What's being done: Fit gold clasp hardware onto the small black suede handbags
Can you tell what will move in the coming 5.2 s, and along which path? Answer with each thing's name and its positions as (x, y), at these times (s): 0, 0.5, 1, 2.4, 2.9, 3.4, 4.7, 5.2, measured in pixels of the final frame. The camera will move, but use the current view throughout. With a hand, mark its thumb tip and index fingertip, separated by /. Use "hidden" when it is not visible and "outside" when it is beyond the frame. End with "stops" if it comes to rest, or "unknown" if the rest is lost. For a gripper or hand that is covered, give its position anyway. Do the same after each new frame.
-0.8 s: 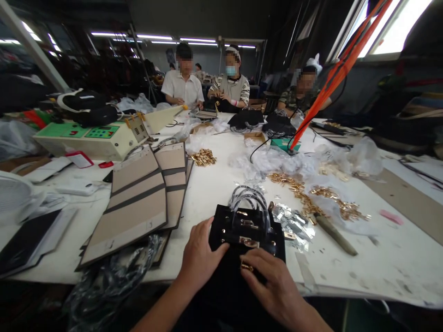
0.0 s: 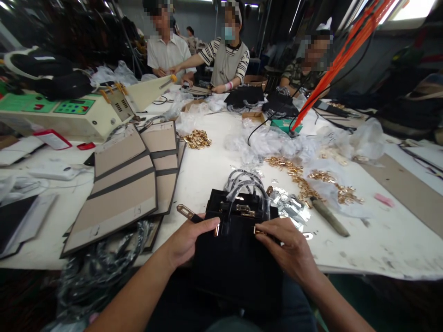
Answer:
black suede handbag panel with tan lining: (237, 261) (221, 259) (213, 259) (226, 267) (220, 259) outside (89, 162) (114, 174)
small gold clasp piece: (255, 230) (245, 230) (242, 231) (238, 234) (240, 240) hidden hidden hidden
left hand: (220, 221)/(222, 226) (217, 222)/(226, 229) (215, 217)/(227, 227) (218, 221)/(229, 230) (208, 223)/(225, 233) unknown
right hand: (259, 234)/(255, 228) (249, 233)/(244, 231) (245, 232)/(241, 232) (240, 237)/(241, 242) (238, 250)/(238, 228) (270, 293)/(299, 246) (83, 60)/(99, 54) (335, 163)/(325, 162)

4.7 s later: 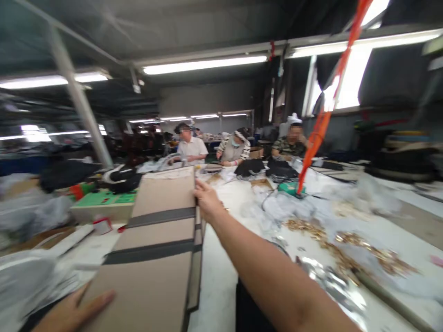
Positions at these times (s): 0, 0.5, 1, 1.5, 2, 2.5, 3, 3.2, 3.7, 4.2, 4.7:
black suede handbag panel with tan lining: (255, 309) (255, 309) (294, 319) outside outside outside outside outside outside outside outside
small gold clasp piece: hidden hidden hidden (326, 300) (290, 298) (282, 288) (276, 286) (275, 286) (277, 292) (276, 293) (275, 295)
right hand: (179, 188)/(181, 181) (348, 224)/(341, 222) (383, 261)/(381, 258) (330, 302)/(328, 298) (288, 303)/(284, 291) (286, 293)/(280, 283) (281, 295)/(268, 285) (283, 294)/(269, 285) (284, 301)/(269, 292) (279, 295)/(275, 293) (281, 300)/(274, 300)

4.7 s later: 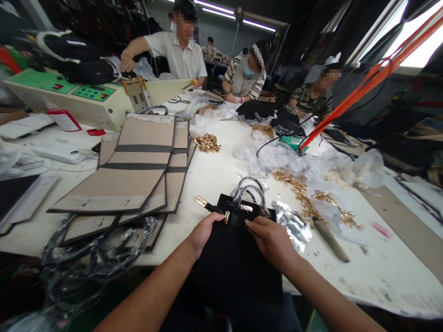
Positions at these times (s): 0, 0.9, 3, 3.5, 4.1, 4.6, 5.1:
black suede handbag panel with tan lining: (237, 255) (294, 302) (118, 178) stops
black suede handbag panel with tan lining: hidden hidden (253, 224) (244, 245) (243, 245) (242, 242) (241, 242)
small gold clasp piece: hidden hidden hidden (320, 212) (262, 207) (255, 207) (252, 208)
right hand: (251, 227)/(244, 226) outside/(331, 263) (340, 211)/(337, 208) (319, 217)/(317, 213) (263, 211)/(261, 207) (260, 210)/(256, 207) (257, 212)/(250, 207)

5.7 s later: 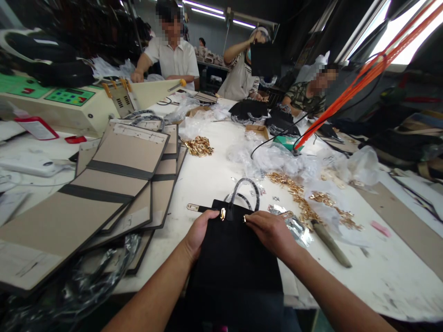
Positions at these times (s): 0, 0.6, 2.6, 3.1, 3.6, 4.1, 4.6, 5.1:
black suede handbag panel with tan lining: (235, 258) (236, 259) (90, 198) stops
black suede handbag panel with tan lining: hidden hidden (261, 240) (250, 253) (239, 265) (238, 276) (239, 272) (234, 266)
small gold clasp piece: hidden hidden hidden hidden hidden (247, 245) (254, 237) (246, 231)
right hand: (249, 223)/(241, 219) (247, 224)/(243, 226) (300, 182)/(293, 178) (348, 217)/(346, 218) unknown

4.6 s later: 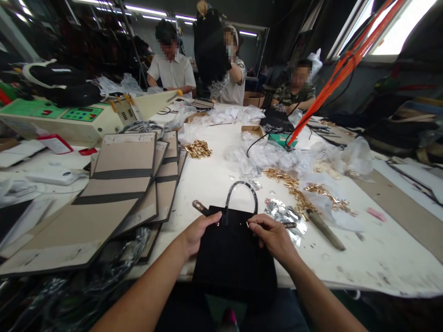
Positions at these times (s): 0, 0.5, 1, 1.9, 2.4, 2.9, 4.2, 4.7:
small gold clasp piece: (248, 224) (242, 220) (240, 221) (241, 221) (240, 223) (240, 220) (240, 226) (238, 224)
right hand: (250, 224)/(248, 225) (243, 219)/(241, 221) (243, 226)/(240, 222) (246, 226)/(242, 225) (242, 227)/(239, 228) (241, 223)/(239, 224) (240, 228)/(236, 228) (238, 227)/(235, 224)

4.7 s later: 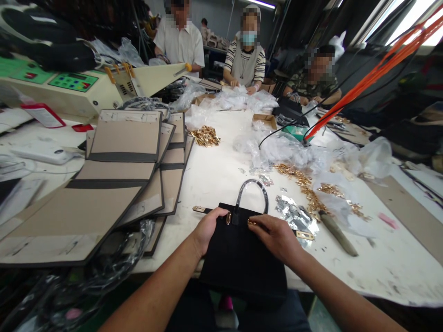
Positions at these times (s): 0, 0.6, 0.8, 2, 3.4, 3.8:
black suede handbag panel with tan lining: (244, 253) (244, 276) (256, 313) outside (184, 311) (188, 320)
small gold clasp piece: (251, 222) (257, 234) (274, 246) hidden hidden hidden
left hand: (229, 213)/(238, 217) (230, 227)/(247, 232) (251, 265)/(272, 256) outside/(157, 293) (259, 247)/(261, 232) (262, 254)/(262, 252)
right hand: (251, 225)/(247, 222) (257, 240)/(252, 230) (272, 276)/(271, 235) outside outside (275, 268)/(269, 249)

